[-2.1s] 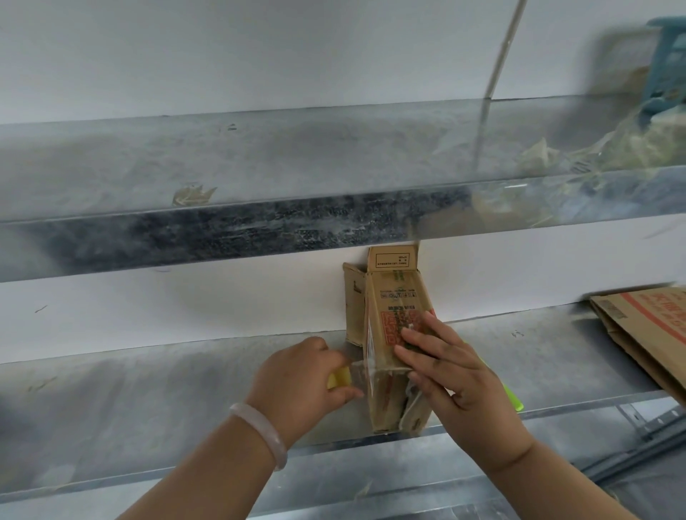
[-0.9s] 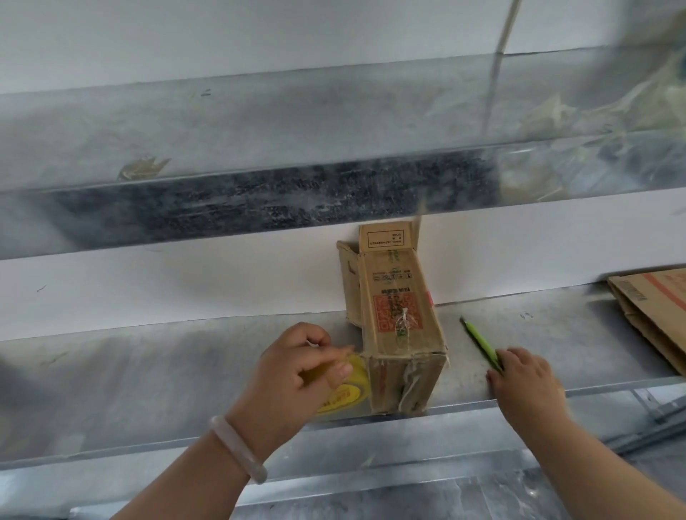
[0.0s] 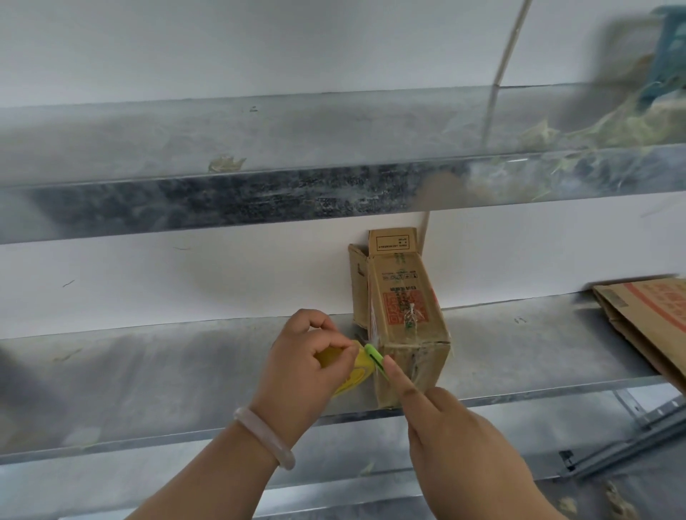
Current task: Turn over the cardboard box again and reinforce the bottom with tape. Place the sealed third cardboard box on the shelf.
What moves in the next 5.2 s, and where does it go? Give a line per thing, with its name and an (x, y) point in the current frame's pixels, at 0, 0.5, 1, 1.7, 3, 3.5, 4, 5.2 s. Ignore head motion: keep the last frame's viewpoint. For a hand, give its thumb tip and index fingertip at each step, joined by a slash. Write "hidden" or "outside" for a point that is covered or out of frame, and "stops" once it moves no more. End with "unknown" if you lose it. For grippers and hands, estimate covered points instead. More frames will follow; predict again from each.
small worn cardboard box with shipping label: (403, 319) (403, 319) (403, 319) (406, 309) (413, 310) (416, 311) (412, 307) (448, 374)
yellow tape roll: (347, 368) (330, 348) (300, 350) (316, 359) stops
green utility knife: (378, 361) (393, 385) (493, 359) (508, 358) stops
left hand: (354, 346)/(356, 348) (330, 330)/(332, 336) (325, 366)/(326, 370) (396, 331)/(372, 300) (397, 334)/(386, 298) (418, 335)/(417, 319) (449, 349)/(435, 307) (393, 362)/(364, 340)
right hand: (394, 409)/(396, 353) (409, 411)/(392, 349) (507, 385)/(497, 358) (440, 331)/(442, 299) (449, 335)/(443, 300) (446, 333)/(439, 314) (443, 388)/(446, 330) (501, 358)/(494, 323)

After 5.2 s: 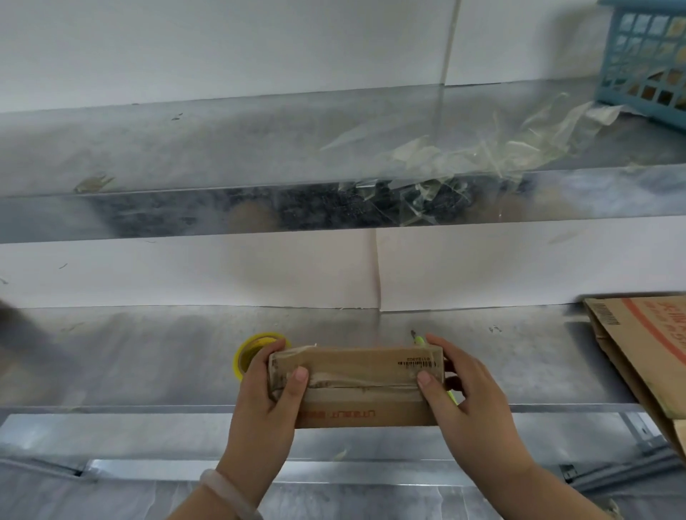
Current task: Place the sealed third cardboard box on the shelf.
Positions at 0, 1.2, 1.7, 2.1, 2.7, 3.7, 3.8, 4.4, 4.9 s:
small worn cardboard box with shipping label: (359, 385) (364, 347) (363, 345) (363, 342) (364, 342) (359, 343) (361, 348) (367, 353) (367, 355)
left hand: (303, 369)/(291, 343) (331, 323)/(308, 289) (356, 342)/(359, 320) (357, 342)/(359, 319) (331, 318)/(294, 293) (288, 320)/(299, 318) (284, 314)/(296, 325) (278, 318)/(298, 312) (314, 360)/(306, 313)
right hand: (422, 374)/(423, 337) (414, 316)/(417, 282) (384, 333)/(389, 313) (373, 336)/(375, 312) (415, 307)/(446, 279) (439, 313)/(430, 320) (441, 310)/(438, 324) (447, 337)/(442, 319) (424, 349)/(425, 299)

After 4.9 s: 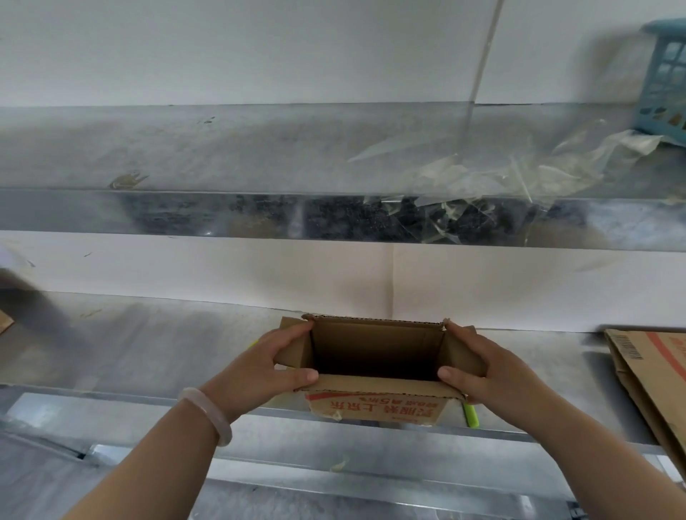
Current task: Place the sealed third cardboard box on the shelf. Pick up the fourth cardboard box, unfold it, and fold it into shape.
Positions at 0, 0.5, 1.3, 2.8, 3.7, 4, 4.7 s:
small worn cardboard box with shipping label: (377, 369) (253, 362) outside outside hidden hidden hidden
cardboard box with red print and barcode: (654, 380) (654, 380) (654, 380) (654, 380) (654, 380) (654, 380) outside
left hand: (322, 368)/(317, 320) (190, 356)/(159, 309) outside (8, 406)/(55, 349) outside/(672, 473) outside outside
right hand: (434, 368)/(439, 316) (372, 337)/(377, 277) (11, 294)/(18, 300) (3, 436)/(106, 364) outside outside outside

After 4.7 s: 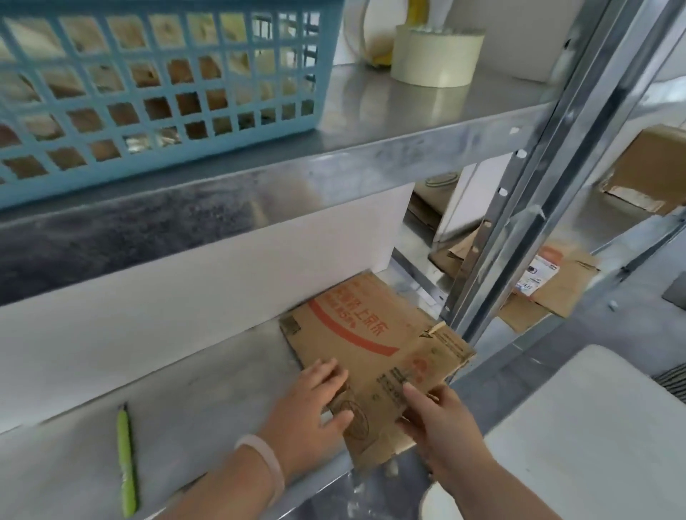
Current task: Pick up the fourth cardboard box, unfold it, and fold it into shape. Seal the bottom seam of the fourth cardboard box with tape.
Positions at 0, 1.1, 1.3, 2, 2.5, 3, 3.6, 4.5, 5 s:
cardboard box with red print and barcode: (372, 359) outside outside outside outside outside outside outside outside
left hand: (352, 403)/(346, 361) outside outside outside outside outside outside outside outside
right hand: (404, 384)/(405, 378) outside outside outside outside outside outside outside outside

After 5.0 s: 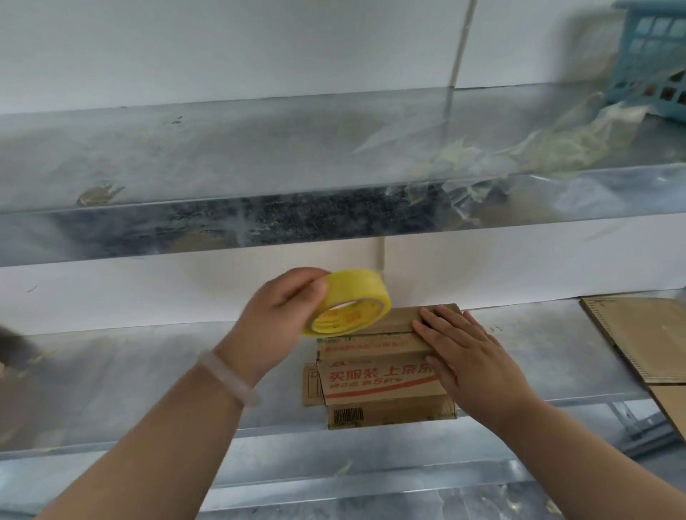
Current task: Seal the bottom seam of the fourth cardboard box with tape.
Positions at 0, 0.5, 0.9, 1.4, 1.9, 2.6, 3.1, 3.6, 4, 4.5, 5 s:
yellow tape roll: (346, 303) (394, 312) (404, 314) (413, 309) (413, 307) (422, 307) (392, 310) (393, 308) (399, 307) stops
left hand: (326, 280)/(343, 287) (396, 280)/(405, 290) (409, 281)/(413, 294) (433, 279)/(420, 292) (412, 287)/(404, 303) (423, 289)/(412, 309) (414, 289)/(393, 301) (426, 298)/(387, 307) (432, 301)/(394, 310) (429, 300)/(394, 311) (430, 301)/(387, 309)
right hand: (428, 352)/(417, 323) (430, 283)/(423, 318) (430, 295)/(432, 308) (453, 271)/(453, 284) (463, 288)/(464, 296) (463, 296)/(477, 301) (455, 299)/(471, 305) (467, 304)/(477, 299) (454, 321)/(463, 321) (442, 330)/(450, 332) (461, 317)/(457, 301)

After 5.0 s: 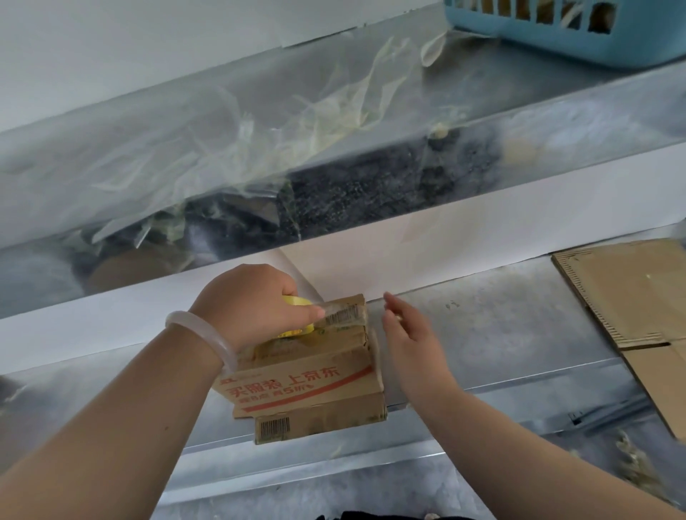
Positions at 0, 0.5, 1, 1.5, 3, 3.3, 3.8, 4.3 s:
yellow tape roll: (293, 317) (285, 324) (247, 328) (179, 333) (187, 355) (171, 351) (185, 343) (193, 345)
cardboard box with red print and barcode: (308, 372) (302, 375) (298, 375) (296, 371) stops
left hand: (327, 304)/(286, 318) (311, 305)/(295, 319) (262, 300)/(248, 313) (181, 311)/(185, 319) (210, 352)/(196, 356) (202, 336)/(190, 344) (220, 331)/(190, 337) (224, 336)/(198, 342)
right hand: (384, 309)/(385, 288) (319, 353)/(330, 283) (322, 354)/(329, 310) (322, 351)/(324, 307) (327, 344)/(323, 316) (327, 346)/(321, 312) (324, 344)/(312, 312) (326, 343)/(330, 322)

